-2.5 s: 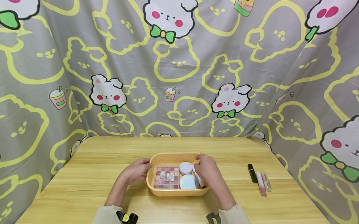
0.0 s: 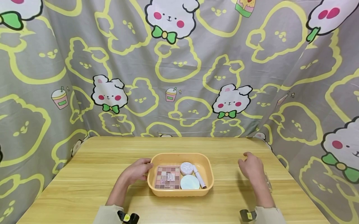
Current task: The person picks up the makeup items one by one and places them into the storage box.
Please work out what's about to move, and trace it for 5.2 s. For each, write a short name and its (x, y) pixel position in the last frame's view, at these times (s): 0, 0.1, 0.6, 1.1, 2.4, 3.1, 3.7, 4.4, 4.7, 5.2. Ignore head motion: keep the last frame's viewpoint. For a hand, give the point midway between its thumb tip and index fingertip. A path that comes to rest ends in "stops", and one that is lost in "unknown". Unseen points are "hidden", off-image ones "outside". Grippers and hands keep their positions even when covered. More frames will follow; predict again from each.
black lipstick with gold band: hidden hidden hidden hidden (245, 174) (245, 174) (244, 174) (244, 174) (243, 171) (236, 167)
right hand: (245, 158) (245, 158) (248, 162) (250, 165) (248, 172) (247, 173) (247, 173) (246, 172) (245, 169) (238, 164)

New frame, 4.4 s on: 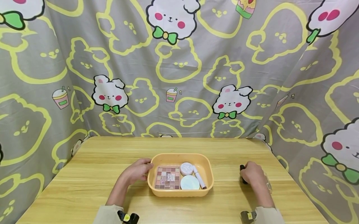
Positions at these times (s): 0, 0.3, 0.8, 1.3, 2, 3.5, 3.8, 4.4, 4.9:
black lipstick with gold band: (244, 174) (243, 172) (236, 168) (227, 164) (218, 162) (201, 165) (200, 166) (198, 169) (197, 170)
right hand: (246, 173) (245, 169) (238, 165) (228, 162) (217, 160) (200, 164) (198, 166) (196, 170) (197, 171)

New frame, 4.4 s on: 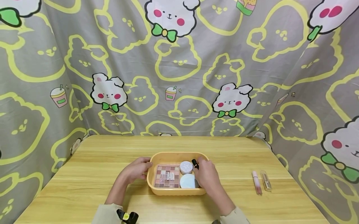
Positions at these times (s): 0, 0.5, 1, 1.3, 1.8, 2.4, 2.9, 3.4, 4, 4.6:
right hand: (196, 169) (196, 170) (197, 170) (197, 171) (197, 173) (199, 173) (198, 174) (196, 175) (195, 172) (203, 156)

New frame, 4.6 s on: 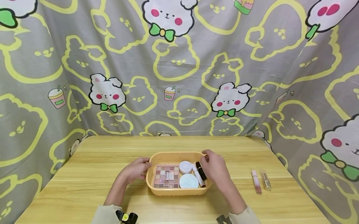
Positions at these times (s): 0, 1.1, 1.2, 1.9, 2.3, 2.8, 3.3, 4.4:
right hand: (202, 156) (211, 152) (212, 152) (221, 151) (230, 151) (240, 152) (246, 156) (255, 169)

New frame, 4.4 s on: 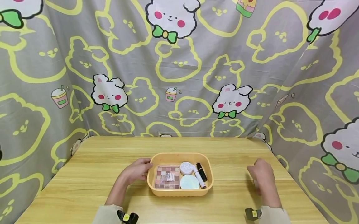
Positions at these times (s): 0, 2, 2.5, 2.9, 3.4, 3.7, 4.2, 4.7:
pink lip gloss tube: hidden (250, 181) (247, 174) (246, 170) (242, 166) (238, 164) (233, 163) (224, 162)
right hand: (255, 170) (251, 183) (249, 180) (246, 171) (242, 164) (238, 163) (231, 161) (223, 161)

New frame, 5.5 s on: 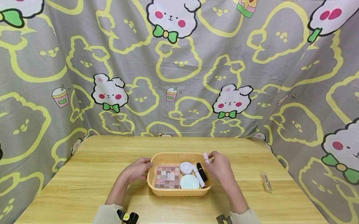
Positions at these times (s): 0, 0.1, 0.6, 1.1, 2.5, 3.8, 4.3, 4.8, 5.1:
pink lip gloss tube: (209, 163) (208, 164) (200, 165) (192, 168) (185, 175) stops
right hand: (208, 162) (206, 162) (198, 166) (190, 169) (183, 176) stops

